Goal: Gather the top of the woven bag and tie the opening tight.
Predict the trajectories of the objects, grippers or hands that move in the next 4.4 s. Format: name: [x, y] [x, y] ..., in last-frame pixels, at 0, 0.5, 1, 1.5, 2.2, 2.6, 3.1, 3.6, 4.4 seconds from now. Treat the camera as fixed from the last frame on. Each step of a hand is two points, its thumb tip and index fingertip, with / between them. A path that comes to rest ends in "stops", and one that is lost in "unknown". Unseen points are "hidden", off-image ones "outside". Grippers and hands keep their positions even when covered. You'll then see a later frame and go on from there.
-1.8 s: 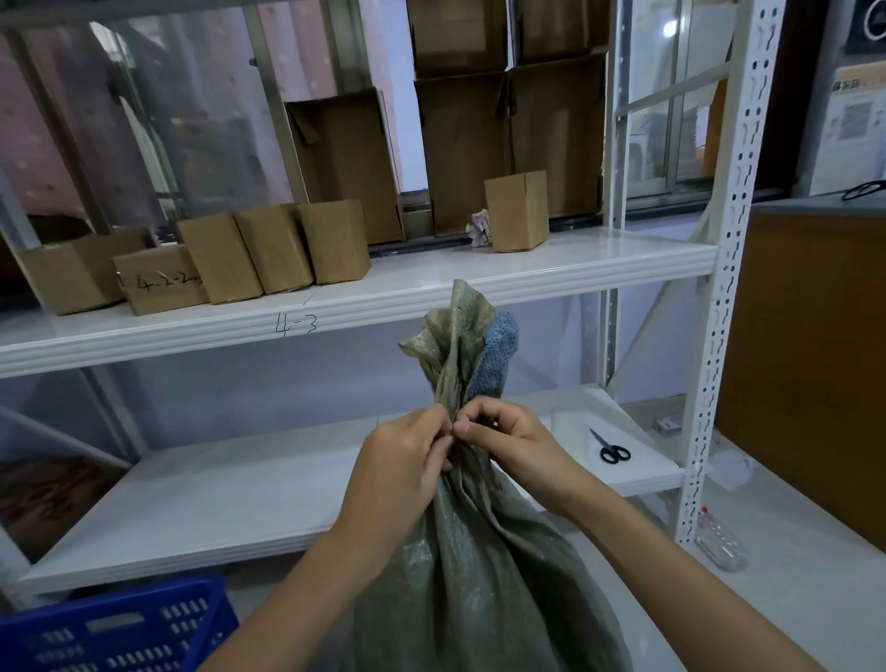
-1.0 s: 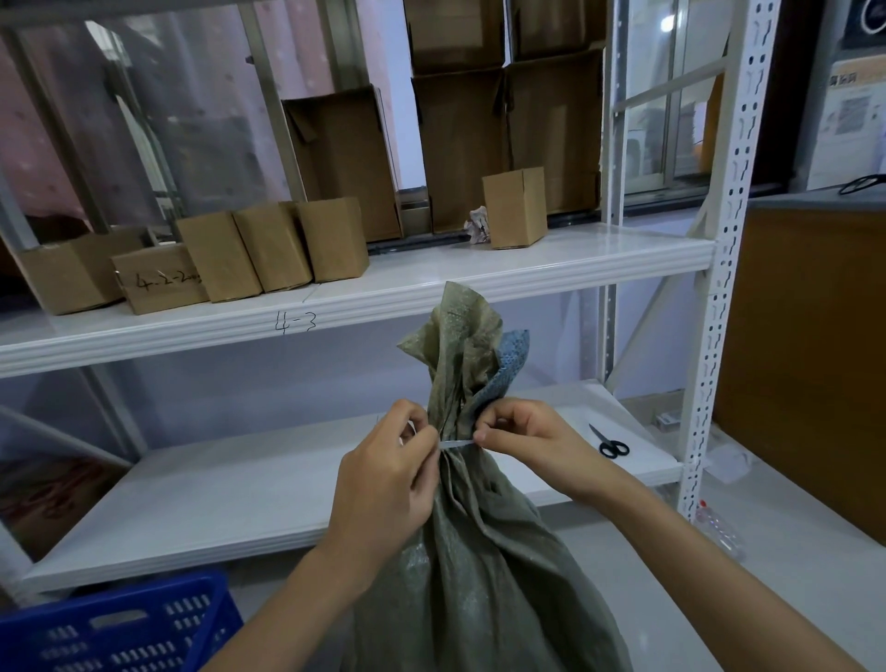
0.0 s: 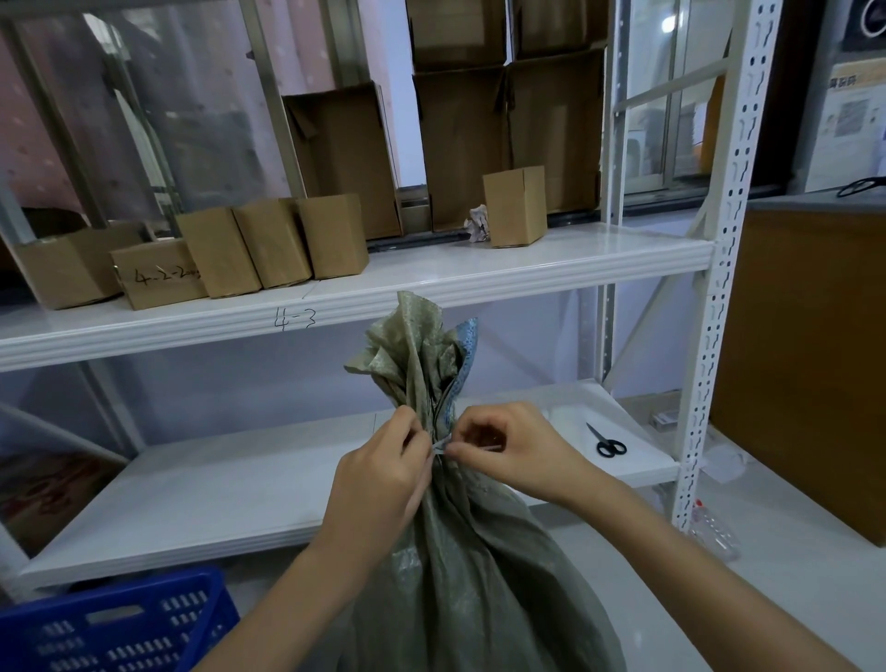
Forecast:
green woven bag: [461, 557] [460, 557] [462, 562] [463, 565] [462, 567] [468, 557] [448, 536] [430, 521] [447, 548]
white zip tie: [439, 448] [444, 451] [447, 457] [445, 456] [442, 456] [456, 445] [459, 412] [428, 379] [444, 430]
left hand: [424, 451]/[414, 458] [420, 457]/[410, 468] [406, 464]/[416, 467] [410, 464]/[414, 469] [424, 467]/[417, 468] [469, 448]/[456, 422] [461, 401]/[445, 383] [426, 360]/[405, 342] [444, 432]/[439, 425]
right hand: [449, 444]/[456, 451] [454, 448]/[474, 462] [473, 451]/[486, 468] [490, 454]/[495, 469] [479, 452]/[482, 464] [486, 452]/[495, 466] [508, 401]/[513, 415] [479, 371]/[483, 385] [490, 418]/[494, 432]

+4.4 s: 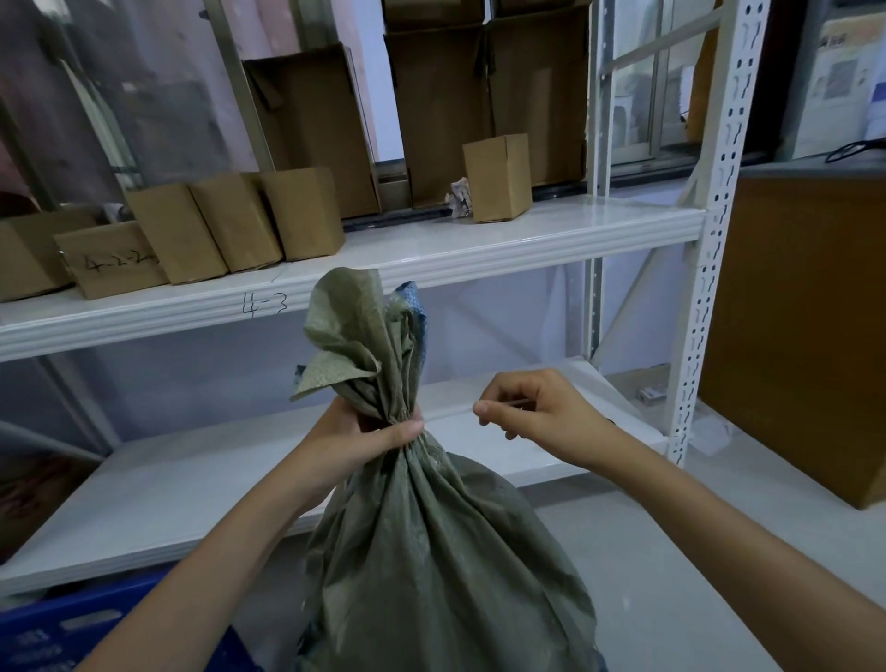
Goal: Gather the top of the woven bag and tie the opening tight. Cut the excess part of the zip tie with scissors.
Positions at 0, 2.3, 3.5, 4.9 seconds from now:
green woven bag: [432, 547] [424, 466] [406, 559] [402, 580]
white zip tie: [426, 420] [426, 394] [414, 426] [429, 449]
black-handled scissors: hidden [593, 419] [492, 509] [446, 501]
left hand: [426, 422]/[421, 414] [419, 401]/[401, 379] [408, 432]/[398, 408] [431, 454]/[428, 429]
right hand: [475, 405]/[481, 420] [589, 426]/[603, 444] [472, 526]/[501, 586] [427, 509]/[451, 572]

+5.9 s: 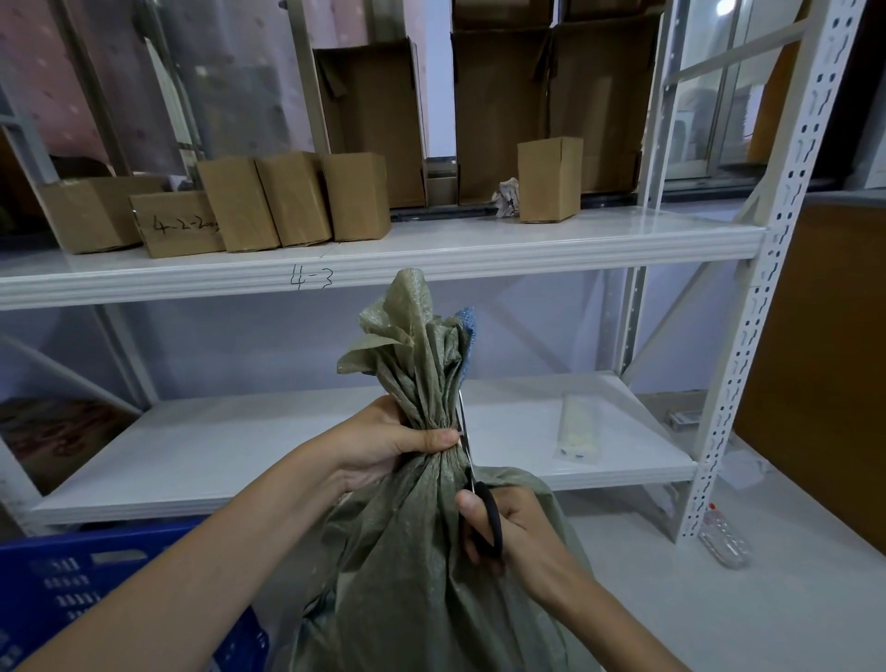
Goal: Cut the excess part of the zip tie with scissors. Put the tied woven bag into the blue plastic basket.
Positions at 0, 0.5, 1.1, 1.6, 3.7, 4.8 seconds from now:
green woven bag: [422, 561] [421, 562] [431, 555] [450, 509] hidden [427, 520]
black-handled scissors: [473, 482] [473, 478] [524, 486] [583, 428] [618, 447] [618, 447]
right hand: [454, 489]/[474, 559] [458, 484]/[485, 552] [507, 493]/[520, 559] [569, 428]/[587, 466] unknown

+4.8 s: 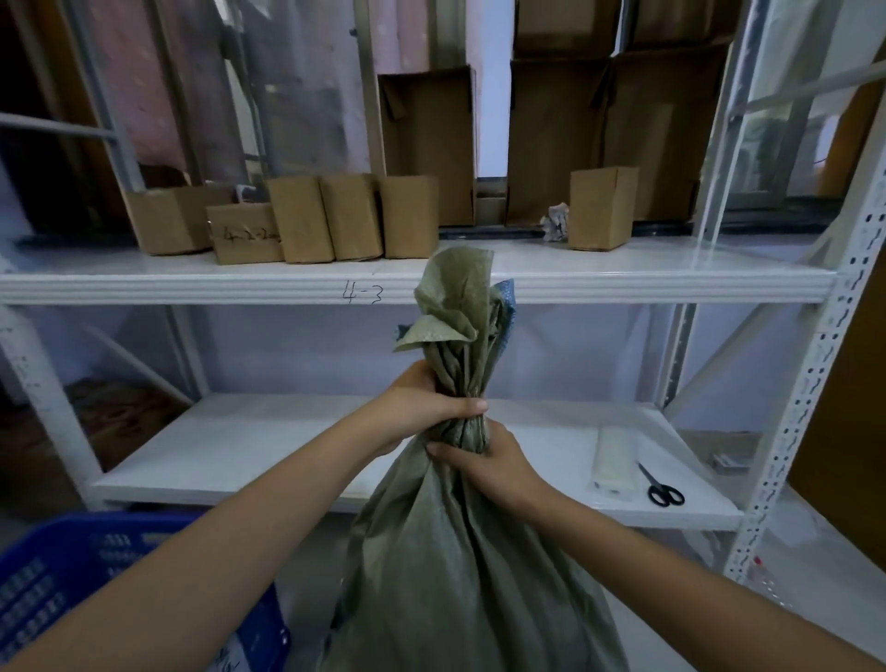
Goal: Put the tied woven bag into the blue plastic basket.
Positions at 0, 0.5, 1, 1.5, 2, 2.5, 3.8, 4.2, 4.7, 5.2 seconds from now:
green woven bag: [464, 547] [468, 565] [475, 482] [370, 387] hidden hidden outside outside outside outside
white zip tie: hidden [450, 383] [436, 218] [325, 26] hidden hidden outside outside outside outside
left hand: [491, 403]/[487, 376] [482, 499]/[438, 437] [460, 348]/[445, 319] [344, 201]/[353, 182] unknown
right hand: [430, 444]/[431, 424] [420, 413]/[423, 409] [395, 255]/[396, 252] [279, 79]/[289, 76] unknown

